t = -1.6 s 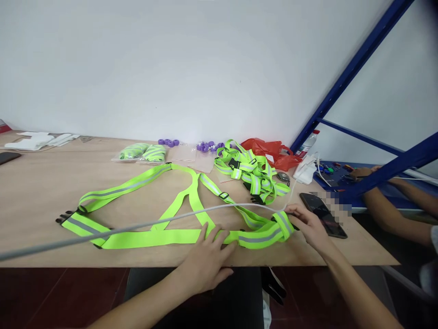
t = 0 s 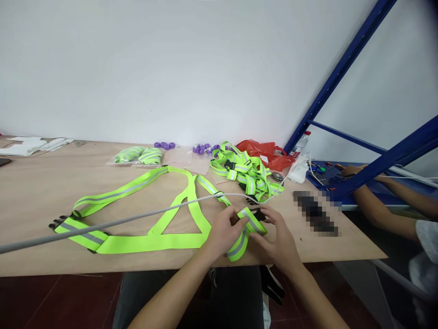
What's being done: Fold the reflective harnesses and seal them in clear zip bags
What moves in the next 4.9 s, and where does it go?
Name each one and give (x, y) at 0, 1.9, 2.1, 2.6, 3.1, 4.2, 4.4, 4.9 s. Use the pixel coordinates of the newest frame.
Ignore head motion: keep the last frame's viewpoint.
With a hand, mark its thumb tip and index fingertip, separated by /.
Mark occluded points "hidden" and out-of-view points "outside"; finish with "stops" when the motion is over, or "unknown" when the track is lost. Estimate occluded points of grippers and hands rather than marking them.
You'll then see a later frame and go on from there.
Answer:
left hand: (249, 218)/(244, 220) (235, 208)/(229, 207) (236, 212)/(230, 207) (223, 219)/(233, 211) (224, 194)/(226, 189) (208, 180)/(209, 180) (210, 179)/(210, 181) (210, 193)/(210, 185)
right hand: (253, 227)/(258, 210) (252, 216)/(251, 211) (246, 232)/(245, 217) (261, 239)/(255, 222) (277, 256)/(261, 236) (274, 256)/(262, 237) (274, 256)/(263, 238) (277, 254)/(269, 237)

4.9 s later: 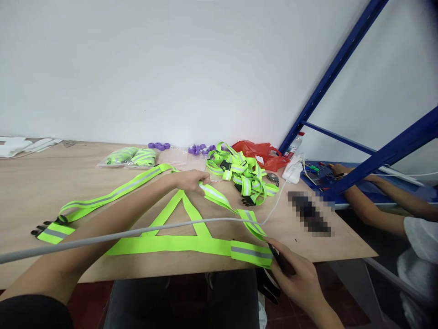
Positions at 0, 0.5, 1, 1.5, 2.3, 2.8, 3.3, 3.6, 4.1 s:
neon green reflective harness: (171, 207) (173, 206) (177, 203) (178, 210) (177, 206) (180, 206) (180, 205) (180, 204) (179, 208)
left hand: (205, 195)/(205, 187) (200, 178)/(202, 180) (205, 165)/(204, 161) (209, 182)/(210, 181) (254, 293)/(256, 248) (255, 311)/(257, 262) (243, 256)/(239, 240) (240, 251)/(240, 239) (127, 220)/(130, 214)
right hand: (272, 256)/(264, 239) (273, 257)/(267, 240) (275, 261)/(253, 238) (260, 235)/(248, 221) (278, 222)/(273, 207) (245, 239)/(233, 226) (265, 237)/(263, 226) (263, 243)/(258, 225) (265, 246)/(265, 246)

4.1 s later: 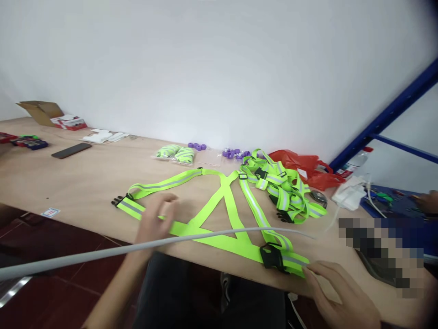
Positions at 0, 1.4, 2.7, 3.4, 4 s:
neon green reflective harness: (216, 206) (211, 206) (221, 212) (219, 217) (221, 220)
left hand: (174, 205)/(176, 201) (134, 197)/(144, 189) (152, 227)/(152, 206) (159, 237)/(165, 217) (186, 250)/(195, 243)
right hand: (305, 270)/(306, 270) (239, 258)/(233, 260) (167, 210)/(162, 217) (196, 237)/(197, 247) (201, 178)/(191, 176)

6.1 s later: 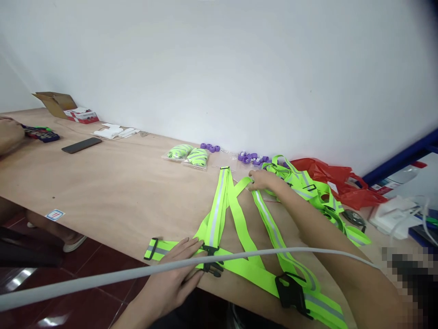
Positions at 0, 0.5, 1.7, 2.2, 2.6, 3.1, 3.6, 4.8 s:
left hand: (197, 269)/(210, 254) (197, 270)/(209, 253) (295, 296)/(296, 273) (283, 293)/(286, 276) (293, 306)/(292, 277) (210, 249)/(206, 225) (210, 251)/(205, 229) (200, 271)/(214, 255)
right hand: (248, 190)/(248, 177) (248, 186)/(256, 185) (250, 173)/(253, 172) (254, 167)/(257, 166) (254, 173)/(257, 169) (250, 177)/(252, 172) (252, 175)/(251, 166) (306, 302)/(285, 265)

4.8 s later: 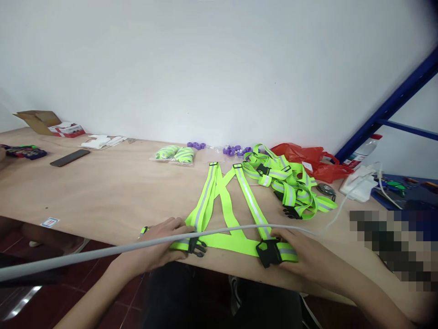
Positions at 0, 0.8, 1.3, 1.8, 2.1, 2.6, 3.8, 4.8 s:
left hand: (187, 248)/(199, 234) (194, 254)/(207, 231) (199, 241)/(204, 217) (213, 246)/(219, 218) (217, 247)/(222, 218) (216, 250)/(221, 221) (170, 252)/(174, 224) (157, 237)/(168, 228)
right hand: (281, 261)/(263, 235) (275, 269)/(252, 239) (272, 261)/(256, 233) (254, 255)/(242, 229) (250, 256)/(239, 228) (247, 255)/(236, 227) (271, 262)/(262, 234) (301, 260)/(282, 239)

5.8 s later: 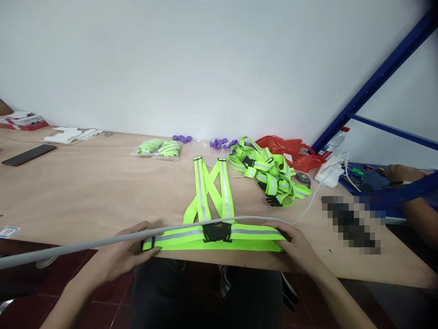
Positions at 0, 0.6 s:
right hand: (276, 240)/(261, 225) (279, 251)/(267, 245)

